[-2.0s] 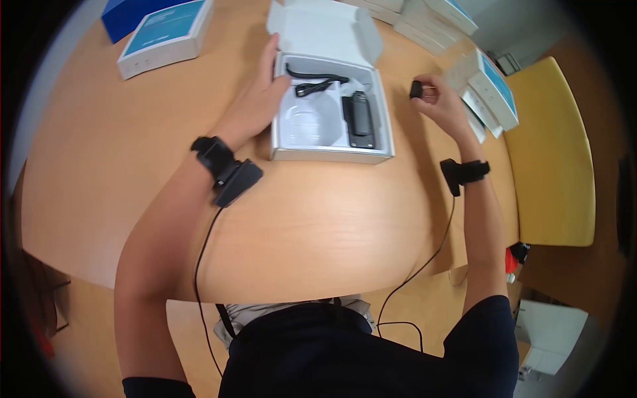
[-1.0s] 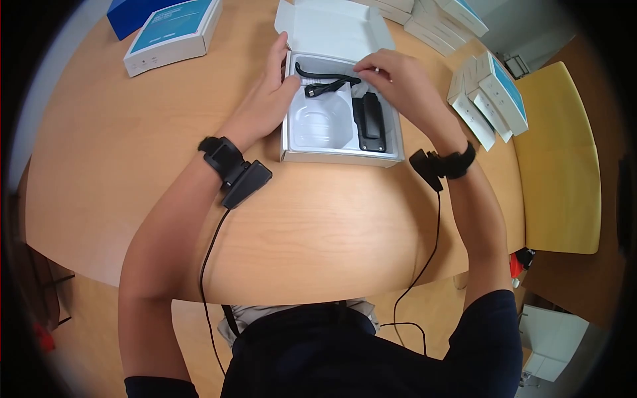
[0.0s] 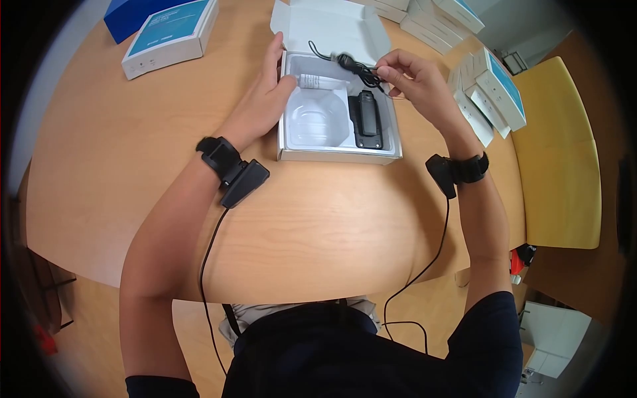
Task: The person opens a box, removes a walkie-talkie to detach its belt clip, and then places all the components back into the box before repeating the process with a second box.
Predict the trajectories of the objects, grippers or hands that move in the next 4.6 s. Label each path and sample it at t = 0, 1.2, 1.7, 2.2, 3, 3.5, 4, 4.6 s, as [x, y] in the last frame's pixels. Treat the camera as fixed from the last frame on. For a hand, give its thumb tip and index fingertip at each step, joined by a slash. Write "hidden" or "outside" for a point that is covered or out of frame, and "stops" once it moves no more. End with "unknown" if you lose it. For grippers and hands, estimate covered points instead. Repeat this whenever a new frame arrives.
coiled black USB cable: [360, 70] [395, 70] stops
black wrist strap: [324, 77] [324, 77] [325, 86] [411, 31] hidden hidden hidden hidden
slim white labeled packet: [318, 82] [318, 82] [318, 82] [318, 82] [316, 80] [332, 44] [408, 68] hidden
right hand: [380, 67]/[377, 71] [405, 66]/[408, 65] [362, 83]/[358, 75] [421, 51]/[421, 50] [324, 79]/[327, 89] [355, 46]/[341, 52] [416, 50]/[405, 58] [367, 83]/[360, 79]

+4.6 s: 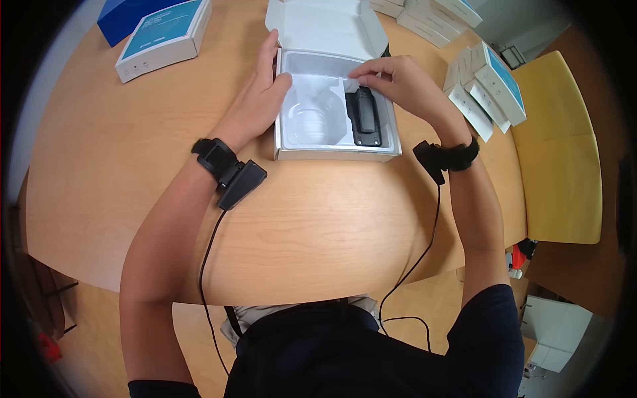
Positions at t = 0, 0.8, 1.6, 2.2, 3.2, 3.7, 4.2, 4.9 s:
black walkie-talkie body: [362, 117] [365, 119] [369, 59] outside outside outside outside outside
black battery pack with belt clip: [366, 116] [369, 121] [377, 70] outside outside [374, 4] outside outside
left hand: [285, 73]/[273, 35] [284, 75]/[271, 34] [370, 22]/[363, 28] outside outside outside outside outside
right hand: [364, 79]/[356, 75] [359, 103]/[369, 93] [373, 24]/[363, 26] [365, 23]/[344, 39] [334, 44]/[319, 58] [339, 37]/outside [383, 26]/outside [416, 9]/outside

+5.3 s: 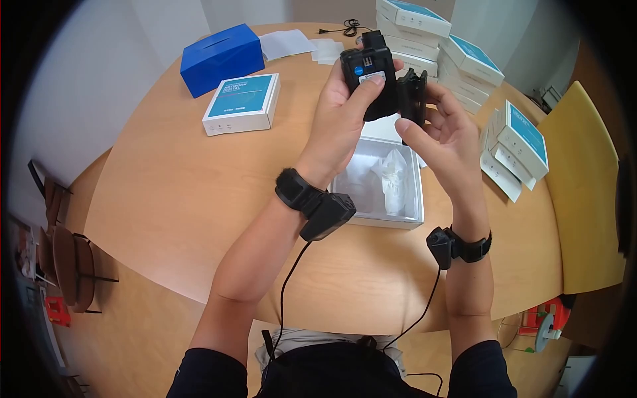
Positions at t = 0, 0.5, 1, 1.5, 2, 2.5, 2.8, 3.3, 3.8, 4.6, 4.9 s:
black walkie-talkie body: [369, 80] [361, 82] [362, 86] [360, 75] [378, 79] [385, 82] [391, 77] [391, 76] [387, 81] [386, 77] [387, 83]
left hand: [378, 73]/[377, 53] [363, 61]/[373, 59] [365, 62]/[370, 60] [343, 66]/[362, 51] [408, 107]/[380, 52] [418, 109]/[393, 62] [375, 79]/[391, 60] [377, 77]/[389, 63] [416, 105]/[401, 72] [367, 66]/[390, 63] [419, 101]/[403, 68]
right hand: [401, 121]/[410, 85] [402, 122]/[407, 85] [400, 121]/[406, 85] [404, 117]/[414, 82] [385, 127]/[407, 85] [385, 124]/[409, 88] [393, 120]/[410, 91] [397, 119]/[408, 88] [385, 128]/[411, 79] [391, 123]/[414, 83] [384, 129]/[412, 84]

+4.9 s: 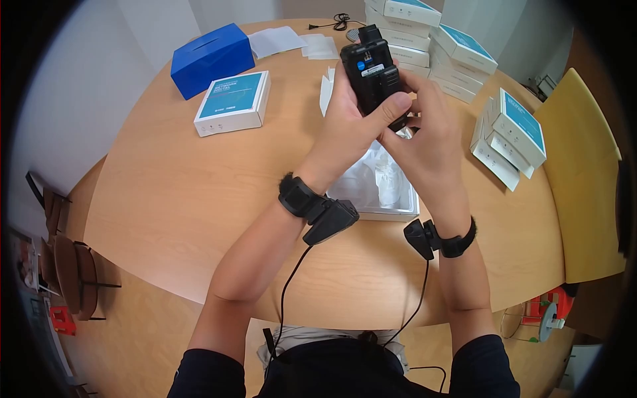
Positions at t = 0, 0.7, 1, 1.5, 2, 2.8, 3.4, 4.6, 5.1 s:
black walkie-talkie body: [371, 74] [370, 77] [366, 75] [335, 59] [368, 72] [381, 106] [391, 96] [394, 89] [378, 75]
black battery pack with belt clip: [391, 98] [387, 101] [382, 100] [413, 93] [390, 100] [385, 110] [400, 97] [407, 89] [451, 76]
left hand: [405, 90]/[388, 57] [401, 102]/[376, 64] [348, 59]/[372, 64] [296, 42]/[339, 37] [403, 88]/[379, 55] [409, 98]/[401, 91] [384, 76]/[412, 87] [364, 63]/[395, 77] [349, 52]/[383, 65]
right hand: [372, 120]/[398, 73] [376, 120]/[392, 75] [372, 122]/[392, 77] [403, 114]/[414, 77] [374, 120]/[396, 67] [365, 155]/[390, 59] [379, 139]/[408, 51] [394, 112]/[397, 66] [478, 73]/[446, 62]

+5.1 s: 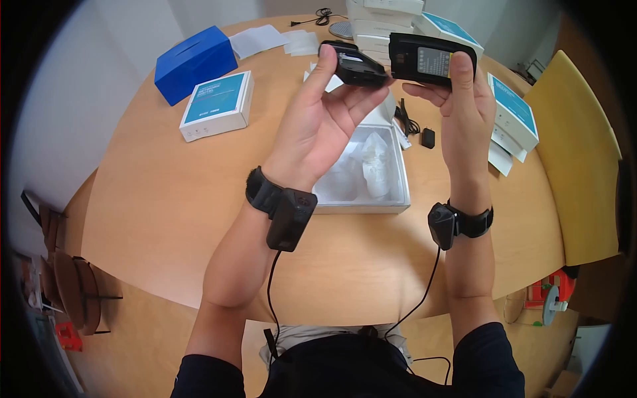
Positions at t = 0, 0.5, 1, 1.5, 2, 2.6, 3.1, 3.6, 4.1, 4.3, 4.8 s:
black walkie-talkie body: [354, 65] [347, 57] [356, 68] [374, 82] [375, 80] [373, 78] [360, 70] [348, 63] [349, 70] [349, 68] [358, 74]
black battery pack with belt clip: [431, 61] [368, 75] [365, 84] [379, 98] [379, 90] [377, 95] [367, 87] [423, 60] [359, 92] [359, 91] [364, 95]
left hand: [323, 44]/[360, 55] [321, 47]/[350, 49] [376, 64]/[374, 54] [405, 93]/[386, 61] [404, 93]/[387, 62] [399, 95]/[384, 60] [382, 74]/[375, 61] [318, 53]/[359, 49] [317, 49]/[365, 54] [318, 44]/[364, 50] [385, 73]/[374, 59]
right hand: [459, 55]/[426, 47] [365, 99]/[359, 52] [352, 127]/[380, 32] [356, 146]/[389, 37] [357, 140]/[387, 38] [356, 144]/[388, 33] [356, 127]/[377, 38] [423, 84]/[425, 31] [349, 137]/[364, 46] [347, 145]/[360, 51] [347, 140]/[381, 30]

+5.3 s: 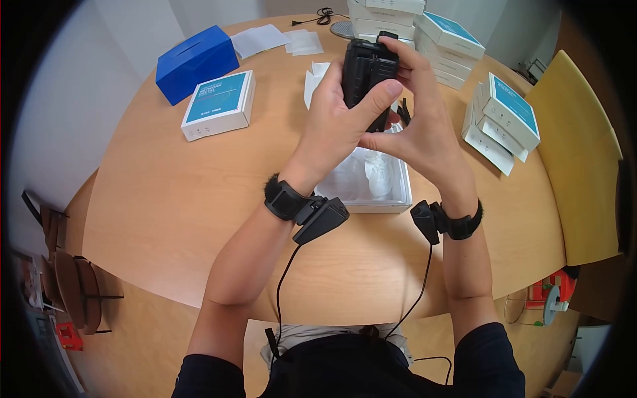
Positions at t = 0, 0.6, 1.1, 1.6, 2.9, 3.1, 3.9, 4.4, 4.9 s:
slim white labeled packet: [405, 135] [405, 135] [405, 135] [405, 135] [405, 135] [405, 135] [405, 135] [406, 130] [412, 103]
black walkie-talkie body: [369, 82] [370, 85] [367, 94] [395, 95] [383, 172] stops
black battery pack with belt clip: [373, 91] [374, 89] [372, 96] [406, 93] [385, 171] stops
left hand: [396, 80]/[381, 68] [400, 86]/[380, 73] [397, 91]/[375, 94] [312, 132]/[313, 117] [316, 150]/[320, 130] stops
right hand: [355, 133]/[383, 43] [358, 127]/[382, 50] [356, 130]/[381, 44] [386, 122]/[398, 49] [378, 196]/[365, 146] [378, 197]/[365, 146] [420, 127]/[422, 127] [409, 136]/[412, 138] [424, 123]/[422, 125]

